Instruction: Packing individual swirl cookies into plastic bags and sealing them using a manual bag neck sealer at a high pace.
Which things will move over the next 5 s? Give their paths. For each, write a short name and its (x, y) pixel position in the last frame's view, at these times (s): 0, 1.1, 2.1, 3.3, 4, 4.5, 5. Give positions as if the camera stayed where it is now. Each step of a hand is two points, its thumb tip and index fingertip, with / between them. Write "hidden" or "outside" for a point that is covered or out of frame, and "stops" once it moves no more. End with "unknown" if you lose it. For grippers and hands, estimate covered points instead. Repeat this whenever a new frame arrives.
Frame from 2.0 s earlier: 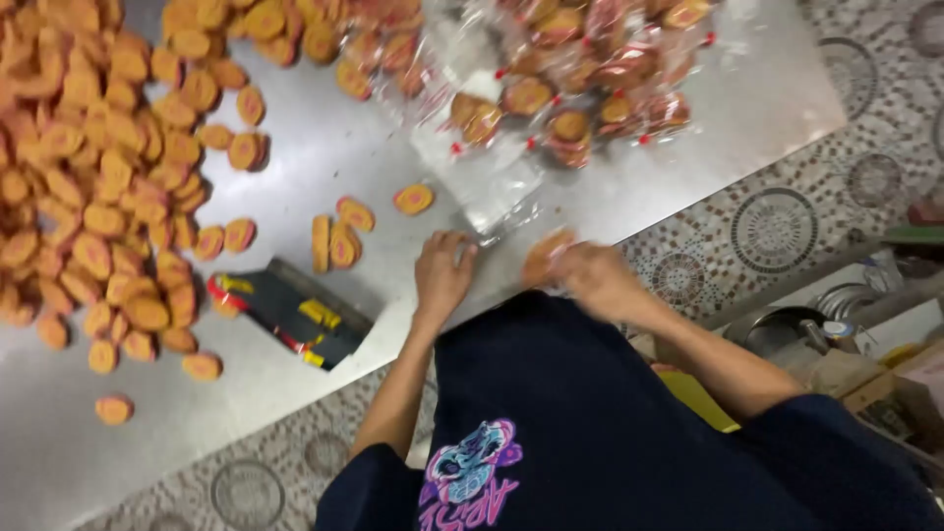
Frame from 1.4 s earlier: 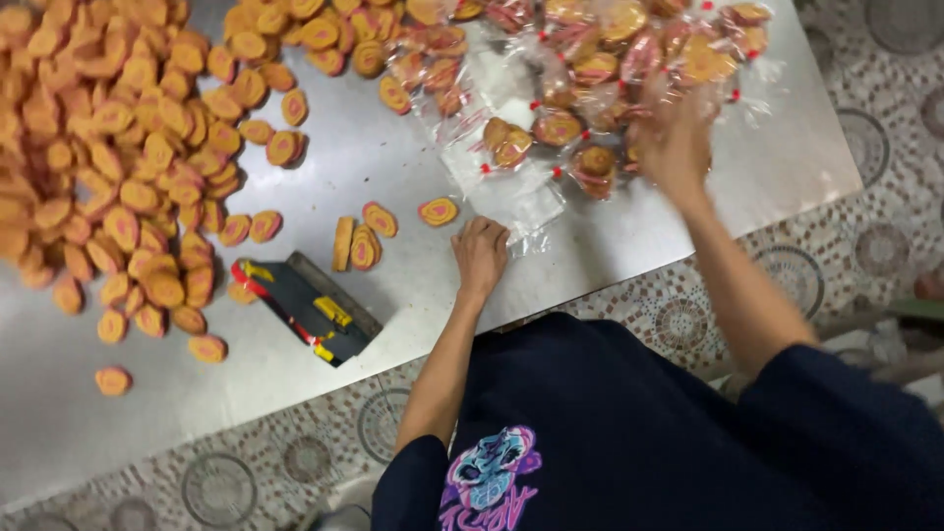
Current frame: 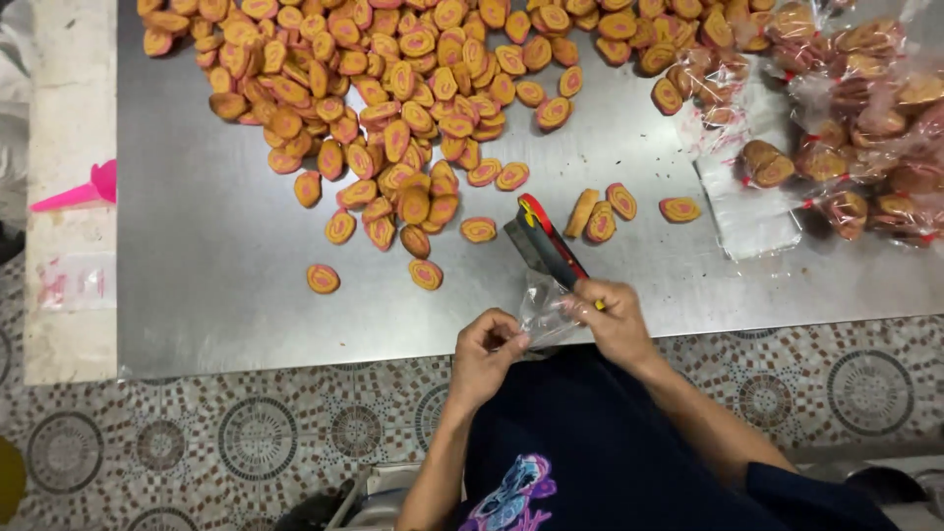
clear plastic bag: (546, 313) (470, 302) (470, 314) (461, 313) (448, 281) (447, 261) (434, 358)
stack of swirl cookies: hidden (512, 119) (497, 100) (509, 118) (515, 126) (483, 290) (466, 372)
left hand: (531, 337)/(519, 333) (450, 304)/(453, 309) (452, 329)/(452, 328) (435, 323)/(436, 319) (416, 282)/(418, 293) (450, 272)/(454, 270) (429, 365)/(434, 365)
right hand: (559, 303)/(574, 322) (523, 133)/(514, 113) (517, 125)/(508, 95) (507, 122)/(504, 116) (516, 135)/(514, 113) (479, 318)/(471, 275) (455, 402)/(458, 348)

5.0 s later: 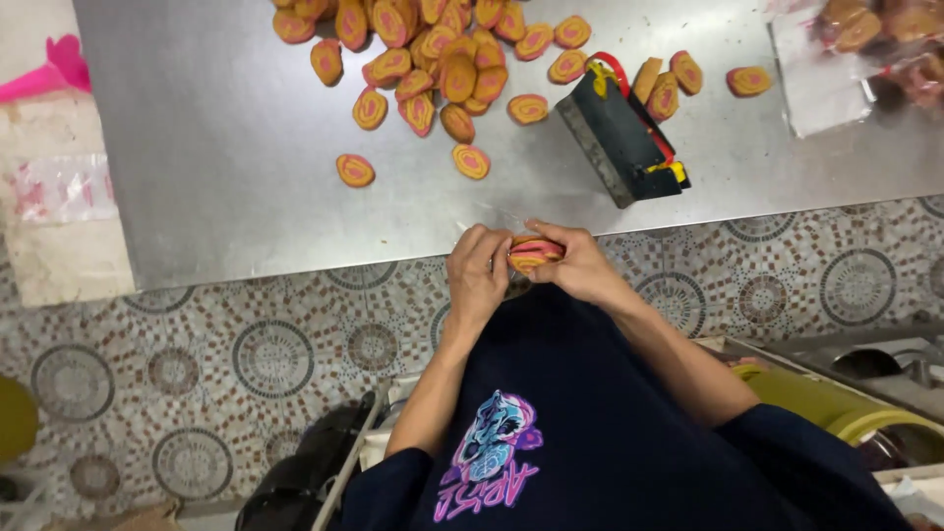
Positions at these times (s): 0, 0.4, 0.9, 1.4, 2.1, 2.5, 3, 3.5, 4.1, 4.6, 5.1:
clear plastic bag: (506, 236) (550, 221) (570, 209) (570, 214) (603, 290) (655, 257) (664, 233) (600, 213) outside outside outside
stack of swirl cookies: (534, 252) (571, 242) (569, 215) (581, 243) (603, 293) (643, 283) (657, 251) (793, 206) outside outside outside
left hand: (509, 238)/(514, 238) (550, 225)/(559, 229) (593, 226)/(597, 223) (601, 255)/(544, 114) (694, 281)/(672, 296) (672, 231)/(665, 247) (707, 189)/(687, 202) (616, 224)/(608, 234) (867, 149)/(859, 115) (855, 122)/(845, 127) (847, 69)/(827, 76)
right hand: (525, 282)/(522, 230) (557, 256)/(575, 210) (607, 216)/(598, 182) (616, 202)/(612, 206) (692, 259)/(679, 246) (730, 215)/(711, 179) (712, 179)/(717, 191) (668, 169)/(666, 165) outside outside (862, 93)/(860, 94)

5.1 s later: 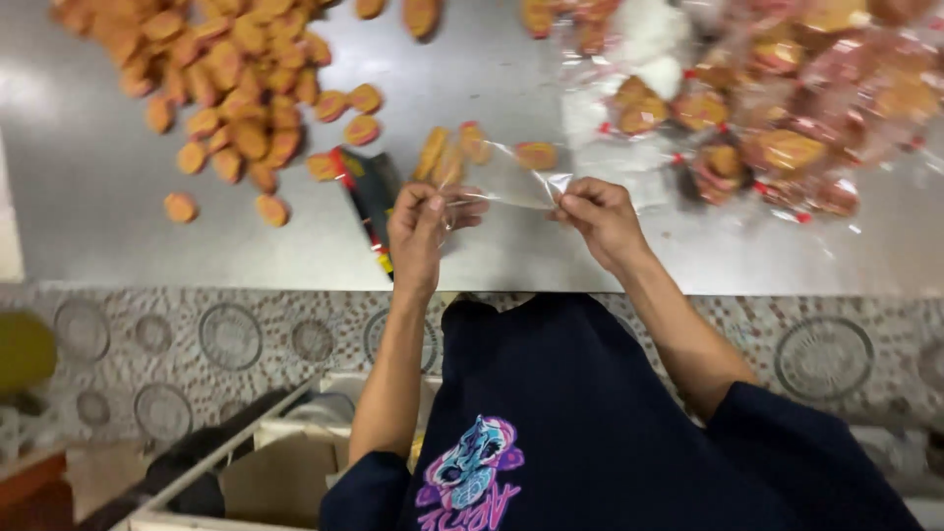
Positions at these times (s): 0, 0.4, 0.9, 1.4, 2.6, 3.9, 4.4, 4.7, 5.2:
clear plastic bag: (509, 177) (377, 278) (236, 288) (241, 285) (273, 268) (277, 287) (290, 242) (265, 235) (84, 278)
stack of swirl cookies: (450, 165) (450, 165) (448, 168) (492, 146) (268, 299) (283, 296) (299, 245) (280, 243) (54, 303)
left hand: (436, 196)/(439, 197) (373, 298)/(357, 300) (215, 297)/(219, 302) (228, 305)/(223, 308) (265, 284)/(264, 282) (247, 305)/(253, 301) (259, 269)/(261, 266) (240, 265)/(232, 272) outside
right hand: (562, 200)/(564, 200) (360, 279)/(392, 281) (434, 182)/(457, 170) (486, 163)/(487, 133) (272, 314)/(262, 300) (259, 291)/(270, 271) (291, 242)/(292, 237) (266, 246)/(265, 248) outside/(11, 277)

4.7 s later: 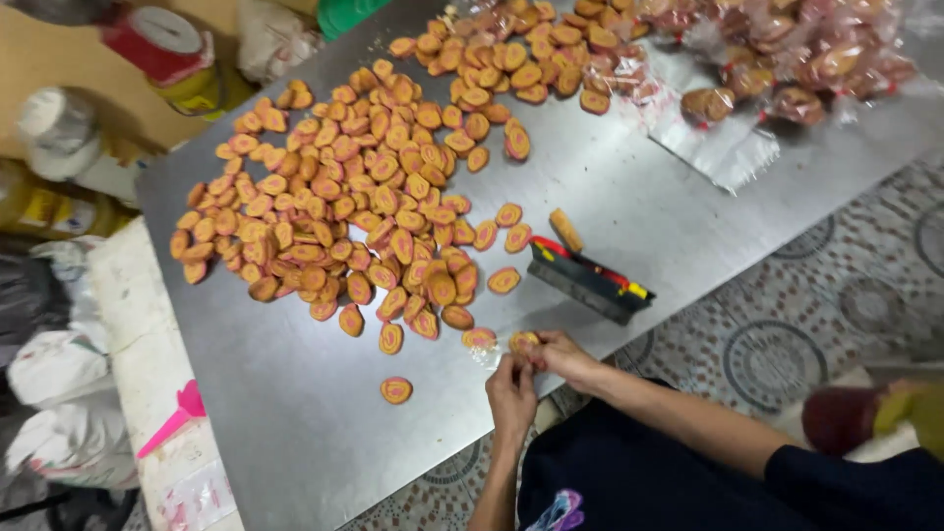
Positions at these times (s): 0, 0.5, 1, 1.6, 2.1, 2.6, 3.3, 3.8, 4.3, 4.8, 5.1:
clear plastic bag: (509, 348) (508, 360) (593, 304) (634, 343) (649, 323) (676, 344) (634, 365) (821, 89) (839, 63) stops
stack of swirl cookies: (525, 347) (519, 374) (597, 337) (638, 362) (660, 357) (679, 352) (650, 389) (819, 92) (839, 63) stops
clear plastic bag: hidden hidden hidden hidden hidden hidden hidden hidden (738, 90) (683, 163) (726, 157)
left hand: (526, 365)/(523, 375) (469, 337)/(468, 331) (636, 302)/(642, 300) (644, 313)/(649, 313) (659, 318)/(655, 334) (671, 296)/(681, 297) (643, 345)/(631, 362) (761, 155)/(745, 146) (706, 112)/(708, 110) (627, 183)/(627, 182) (701, 188)/(691, 174)
right hand: (522, 349)/(523, 351) (484, 375)/(492, 358) (629, 248)/(628, 213) (686, 301)/(637, 311) (665, 297)/(658, 300) (683, 280)/(668, 289) (676, 269)/(640, 237) (864, 27)/(843, 32) (789, 154)/(779, 139) (701, 145)/(727, 148) (741, 128)/(744, 130)

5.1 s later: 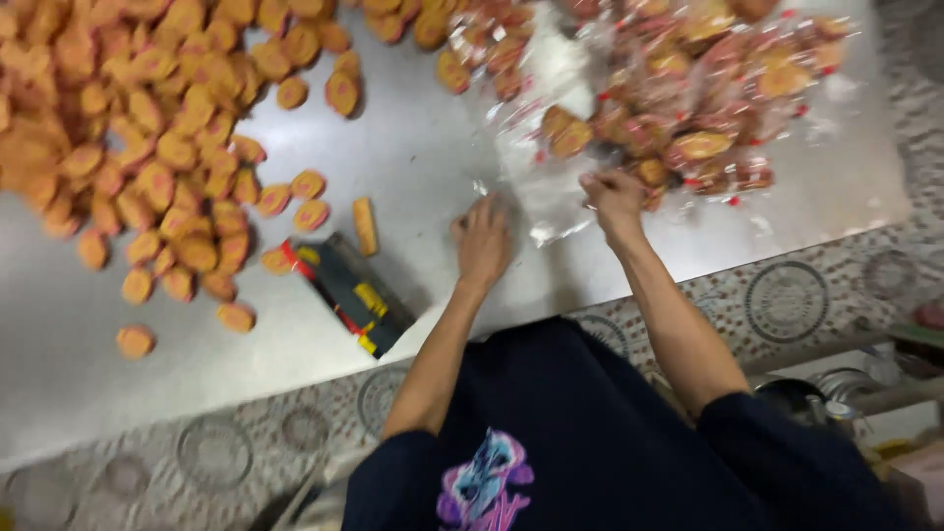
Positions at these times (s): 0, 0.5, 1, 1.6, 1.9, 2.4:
clear plastic bag: (558, 199) (457, 274) (199, 425) (58, 416) (7, 409) (103, 351)
stack of swirl cookies: hidden hidden (118, 284) (130, 258) outside (33, 413)
left hand: (506, 233)/(504, 213) (478, 310)/(459, 277) (166, 436)/(166, 432) (26, 435)/(29, 437) outside (91, 377)/(104, 372)
right hand: (582, 174)/(587, 176) (439, 281)/(465, 292) (218, 395)/(224, 390) (187, 254)/(180, 239) (51, 366)/(80, 327) (88, 402)/(96, 396)

